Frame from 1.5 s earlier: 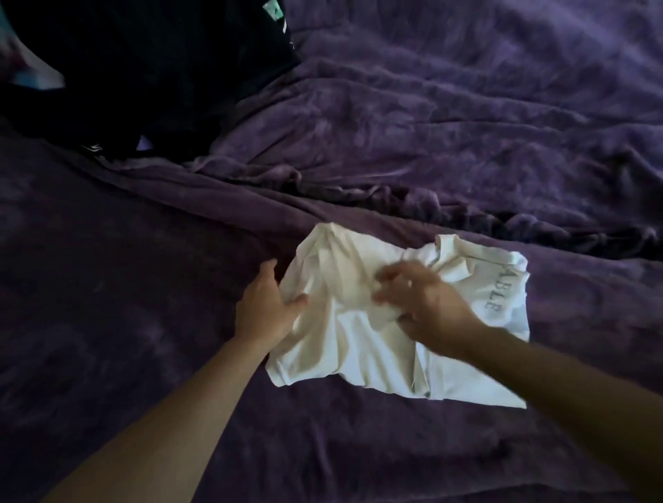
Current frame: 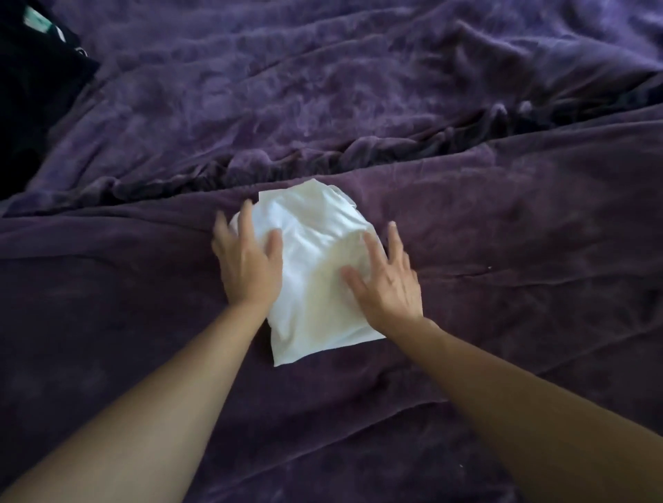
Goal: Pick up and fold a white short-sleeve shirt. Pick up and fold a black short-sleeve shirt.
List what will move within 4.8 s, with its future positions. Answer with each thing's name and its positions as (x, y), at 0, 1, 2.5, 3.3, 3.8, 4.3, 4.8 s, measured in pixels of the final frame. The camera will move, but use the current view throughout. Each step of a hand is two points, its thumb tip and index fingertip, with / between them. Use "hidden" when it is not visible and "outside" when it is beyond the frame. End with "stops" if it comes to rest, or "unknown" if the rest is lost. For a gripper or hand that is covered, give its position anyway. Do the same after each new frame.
white short-sleeve shirt: (316, 272) outside hidden hidden hidden hidden hidden
left hand: (277, 232)/(252, 202) outside unknown
right hand: (344, 268)/(362, 232) outside unknown

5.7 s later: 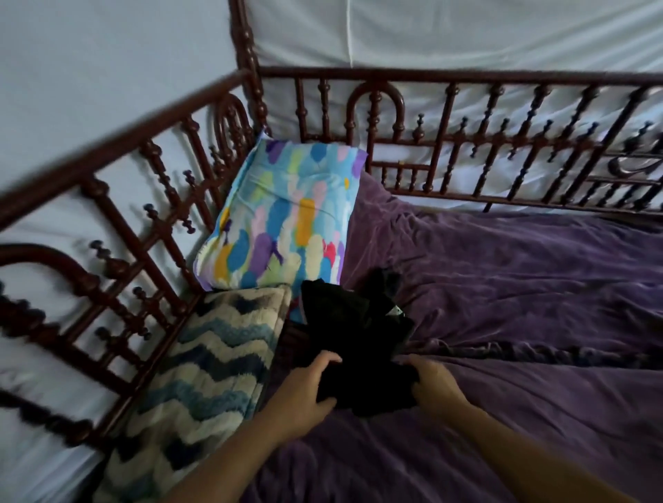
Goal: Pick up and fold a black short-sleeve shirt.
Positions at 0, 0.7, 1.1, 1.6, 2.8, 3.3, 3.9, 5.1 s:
black shirt with graphic print: (360, 347) (547, 345) (591, 358) (627, 422) outside outside outside outside
left hand: (340, 398)/(351, 363) (520, 303)/(504, 262) (422, 146)/(400, 115) (596, 158)/(583, 156) outside (530, 431)/(507, 388) (615, 335)/(612, 294) (559, 453)/(541, 433)
right hand: (411, 382)/(394, 367) outside unknown

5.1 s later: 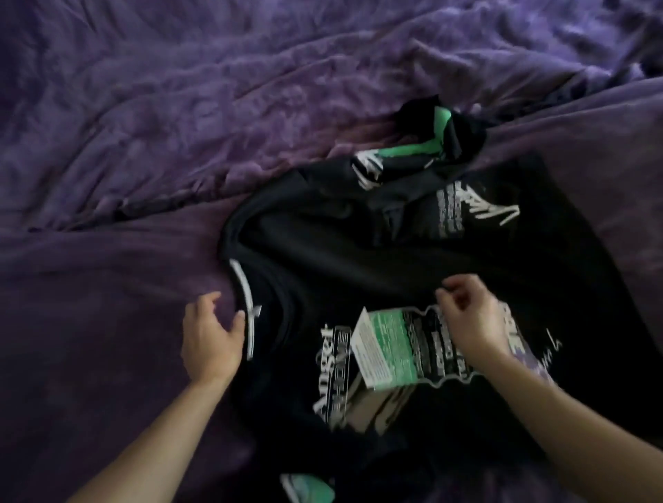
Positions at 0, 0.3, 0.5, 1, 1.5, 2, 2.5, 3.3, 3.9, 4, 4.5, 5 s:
black shirt with graphic print: (425, 316) (425, 316) (420, 327) (426, 323) (413, 331) (412, 309) (407, 319) (395, 267) (400, 269) (397, 272) (389, 274) (395, 273)
left hand: (240, 313)/(219, 295) (269, 476)/(251, 454) outside outside/(265, 502) (287, 471)/(281, 467) (370, 497)/(360, 457) (333, 494)/(342, 495) (300, 255)/(296, 231) (293, 210)/(284, 189) (282, 213)/(284, 202) (307, 297)/(308, 288) (388, 279)/(388, 255)
right hand: (439, 289)/(444, 284) (384, 453)/(395, 459) outside outside outside (583, 457)/(566, 386) (642, 449)/(591, 409) (510, 186)/(520, 155) (504, 104)/(493, 100) (555, 131)/(543, 107) (490, 257)/(511, 220) (590, 220)/(594, 230)

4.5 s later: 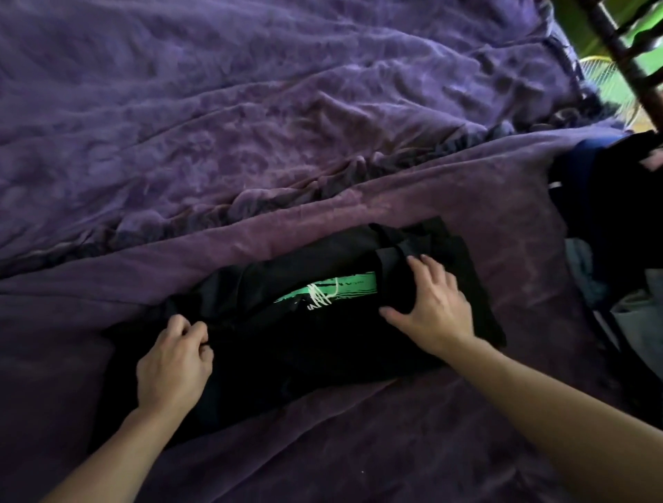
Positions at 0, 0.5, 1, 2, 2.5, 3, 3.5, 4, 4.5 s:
black shirt with graphic print: (306, 322) (327, 319) (328, 321) (266, 338) (169, 364) (158, 386) (173, 372) (253, 438) outside
left hand: (202, 361)/(201, 352) (285, 336)/(287, 310) (283, 364)/(278, 355) (307, 367)/(311, 323) (83, 452)/(98, 428) (129, 364)/(108, 336) (143, 347)/(95, 326) (217, 392)/(182, 357) outside
right hand: (388, 306)/(407, 267) (476, 264)/(483, 271) (473, 247)/(463, 269) (363, 299)/(374, 286) (147, 357)/(197, 295) (188, 353)/(185, 304) (187, 348)/(206, 293) (271, 400)/(309, 336) outside

